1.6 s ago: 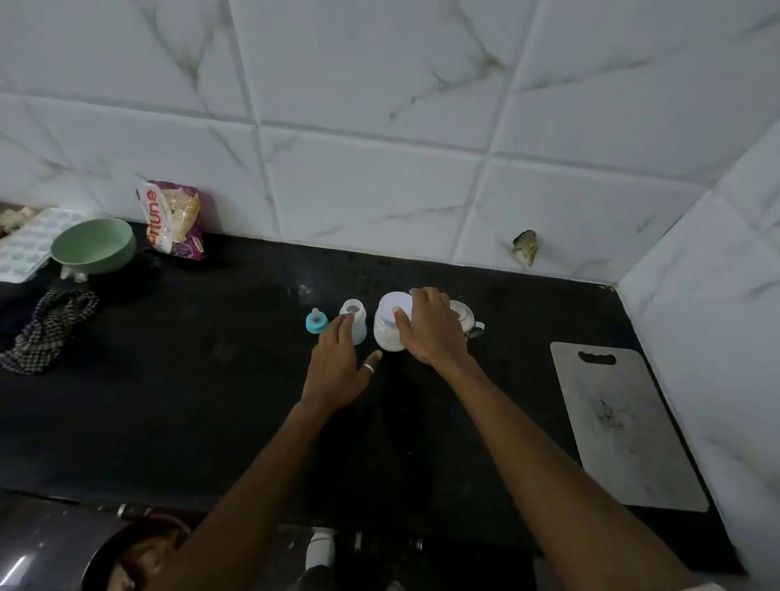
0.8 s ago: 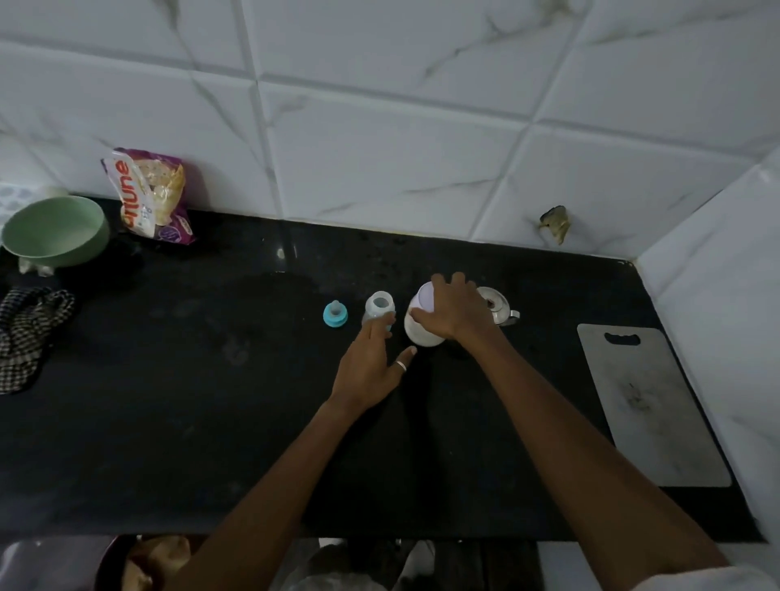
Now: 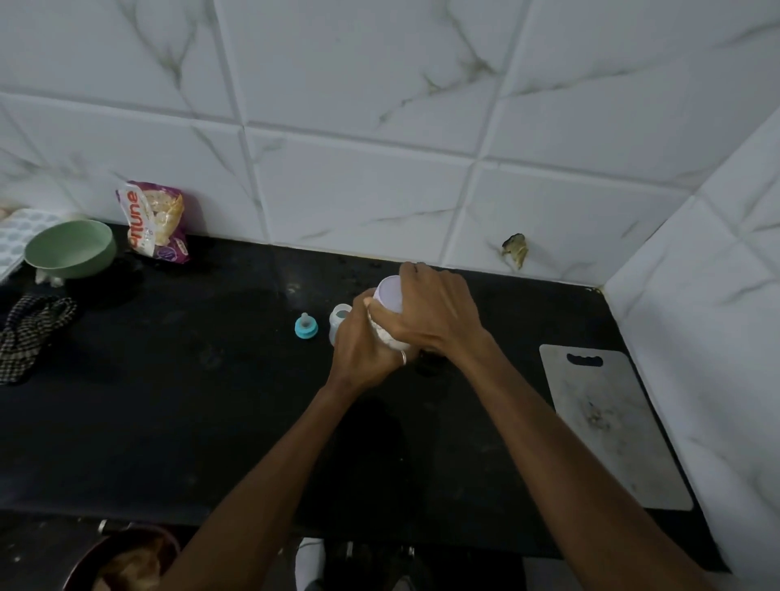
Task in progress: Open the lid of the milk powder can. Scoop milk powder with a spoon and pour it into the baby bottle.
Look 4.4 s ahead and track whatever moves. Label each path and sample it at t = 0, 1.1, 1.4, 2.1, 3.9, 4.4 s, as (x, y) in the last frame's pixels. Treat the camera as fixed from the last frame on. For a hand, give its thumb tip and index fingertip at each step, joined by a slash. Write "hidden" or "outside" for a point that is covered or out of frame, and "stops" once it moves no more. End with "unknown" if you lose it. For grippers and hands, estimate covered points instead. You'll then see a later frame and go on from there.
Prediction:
clear jar of milk powder: (388, 333) (377, 331) (373, 331) (372, 332) (370, 349) (372, 344)
round lavender jar lid: (391, 292) (383, 295) (380, 303) (374, 296) (425, 406) (425, 406)
left hand: (408, 349)/(385, 296) (408, 348)/(368, 294) (395, 351)/(368, 297) (391, 347)/(366, 289) (383, 369)/(359, 318) (392, 370)/(367, 317)
right hand: (369, 300)/(409, 289) (363, 306)/(384, 269) (375, 327)/(371, 282) (355, 311)/(383, 275) (396, 334)/(388, 320) (408, 340)/(398, 336)

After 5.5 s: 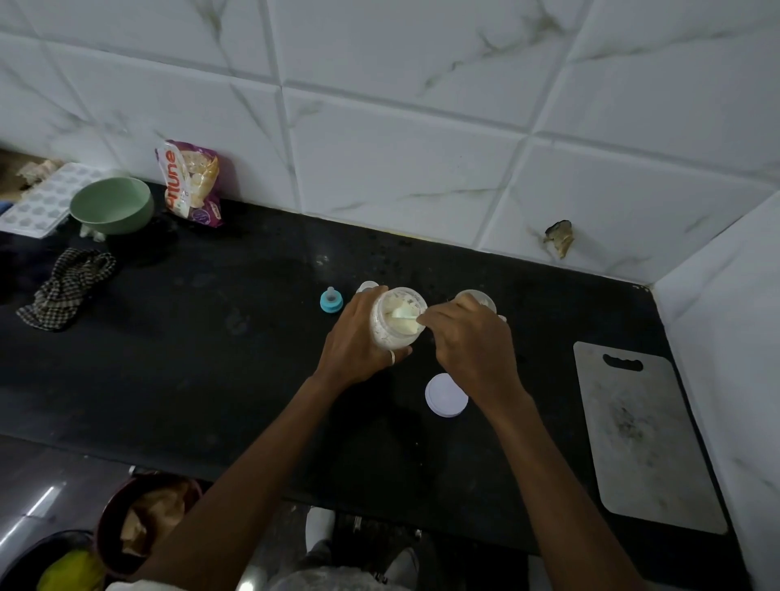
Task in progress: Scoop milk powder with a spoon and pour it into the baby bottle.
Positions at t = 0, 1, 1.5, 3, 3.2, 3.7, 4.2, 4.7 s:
clear jar of milk powder: (395, 322) (395, 318) (413, 314) (428, 312) (429, 309) (419, 309) stops
pale green measuring scoop: (407, 314) (417, 309) (438, 298) (458, 291) (458, 290) (452, 284) (429, 277) (411, 249)
clear baby bottle: (367, 289) (367, 289) (367, 289) (367, 289) (367, 289) (367, 289) (367, 296) (357, 268)
left hand: (413, 350)/(388, 294) (404, 347)/(382, 291) (432, 341)/(408, 294) (447, 340)/(424, 300) (451, 335)/(424, 297) (435, 348)/(394, 301) (379, 318)/(345, 282) (377, 292)/(363, 265)
right hand: (446, 323)/(427, 316) (443, 311)/(435, 304) (466, 306)/(464, 297) (481, 305)/(482, 295) (479, 304)/(481, 294) (472, 299)/(473, 287) (448, 296)/(451, 286) (434, 267)/(437, 257)

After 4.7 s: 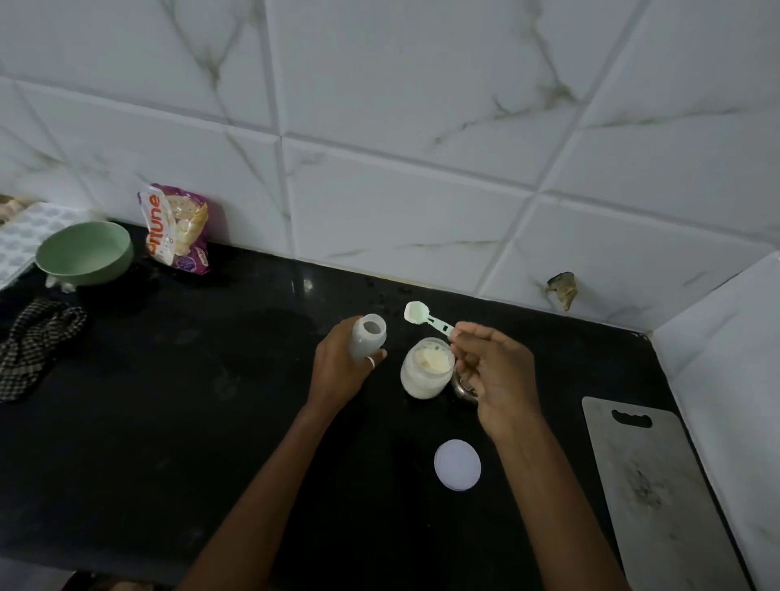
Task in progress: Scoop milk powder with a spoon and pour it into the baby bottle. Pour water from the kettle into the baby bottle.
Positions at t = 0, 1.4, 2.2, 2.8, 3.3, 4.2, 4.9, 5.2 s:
pale green measuring scoop: (427, 318) (404, 259) (401, 260) (405, 268) (427, 259) (425, 355) (431, 361) (431, 361)
clear baby bottle: (367, 338) (384, 282) (379, 280) (381, 286) (385, 292) (363, 343) (404, 355) (411, 366)
small steel kettle: (463, 385) (463, 385) (463, 385) (463, 385) (463, 385) (463, 385) (463, 385) (489, 375)
left hand: (384, 356)/(368, 326) (410, 300)/(378, 254) (405, 297)/(370, 252) (407, 304)/(374, 260) (411, 311)/(382, 273) (383, 364)/(362, 329) (419, 381)/(400, 339) (426, 392)/(407, 349)
right hand: (452, 339)/(454, 328) (452, 286)/(435, 267) (462, 286)/(427, 271) (468, 294)/(433, 276) (473, 274)/(465, 265) (441, 360)/(435, 353) (512, 365)/(506, 385) (506, 362)/(506, 391)

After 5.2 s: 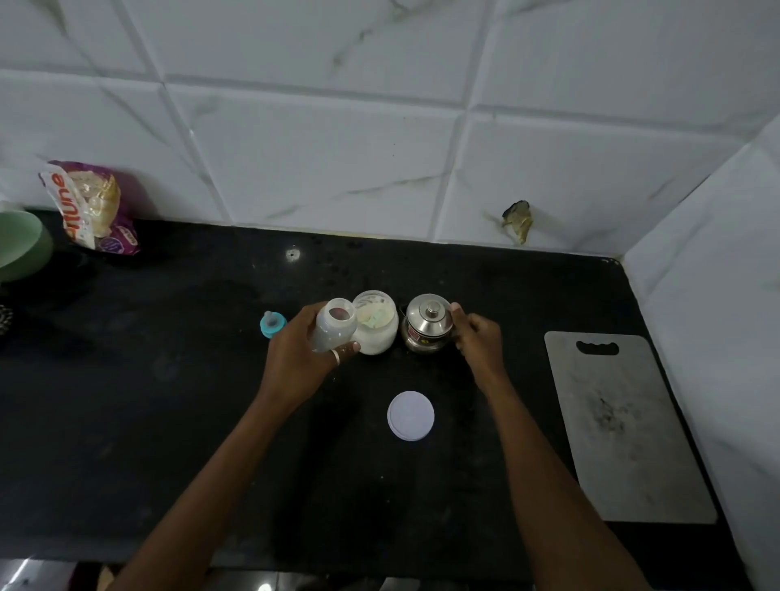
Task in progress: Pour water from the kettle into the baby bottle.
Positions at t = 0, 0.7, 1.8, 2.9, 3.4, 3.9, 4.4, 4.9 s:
clear baby bottle: (334, 324) (347, 273) (312, 236) stops
small steel kettle: (428, 323) (451, 233) (355, 171) (341, 156) stops
left hand: (356, 349)/(334, 307) (375, 296)/(350, 256) (343, 256)/(304, 206) stops
right hand: (453, 307)/(455, 337) (485, 187)/(498, 220) (343, 96)/(386, 103) (320, 94)/(372, 66) (312, 98)/(359, 63) stops

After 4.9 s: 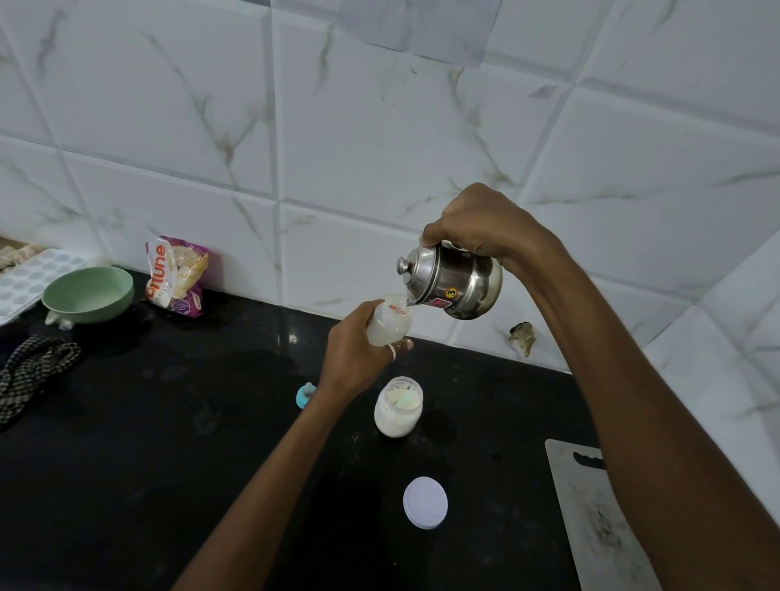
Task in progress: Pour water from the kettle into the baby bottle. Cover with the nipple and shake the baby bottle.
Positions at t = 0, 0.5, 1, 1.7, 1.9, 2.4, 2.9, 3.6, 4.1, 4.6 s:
clear baby bottle: (389, 323) (389, 323) (389, 323) (386, 321) (388, 319) (390, 349) (378, 368) (378, 373) (331, 378) (252, 370)
small steel kettle: (452, 280) (453, 278) (453, 278) (449, 292) (447, 312) (472, 383) (450, 405) stops
left hand: (408, 342)/(383, 302) (409, 342)/(384, 301) (409, 340)/(384, 300) (407, 340)/(383, 301) (408, 338)/(385, 301) (412, 367)/(392, 338) (398, 388)/(378, 358) (400, 394)/(378, 360) (355, 399)/(330, 362) (273, 384)/(253, 355)
right hand: (429, 243)/(464, 234) (428, 241)/(463, 232) (429, 241)/(464, 232) (447, 244)/(460, 254) (474, 266)/(490, 289) (496, 372)/(489, 373) (471, 398)/(473, 401) (479, 383)/(483, 396) (407, 384)/(420, 364) (306, 396)/(312, 363)

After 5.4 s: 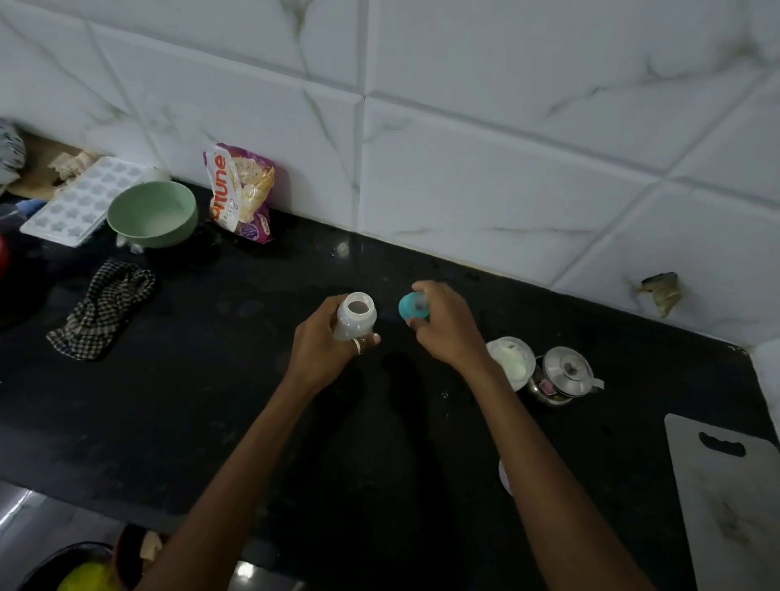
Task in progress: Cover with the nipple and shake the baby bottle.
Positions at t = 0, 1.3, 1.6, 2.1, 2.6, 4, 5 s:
clear baby bottle: (356, 317) (548, 284) (543, 285) (568, 297) (597, 284) (612, 246) (632, 255)
bottle nipple with blue ring: (413, 307) (594, 249) (589, 253) (600, 236) (632, 201) (654, 167) (674, 168)
left hand: (378, 340)/(357, 302) (592, 309)/(552, 246) (586, 306)/(548, 240) (610, 308)/(576, 252) (627, 297)/(619, 249) (651, 248)/(633, 201) (681, 257)/(665, 209)
right hand: (413, 321)/(416, 283) (591, 263)/(596, 222) (567, 246)/(606, 237) (614, 248)/(597, 194) (643, 227)/(625, 166) (644, 183)/(679, 130) (667, 186)/(689, 138)

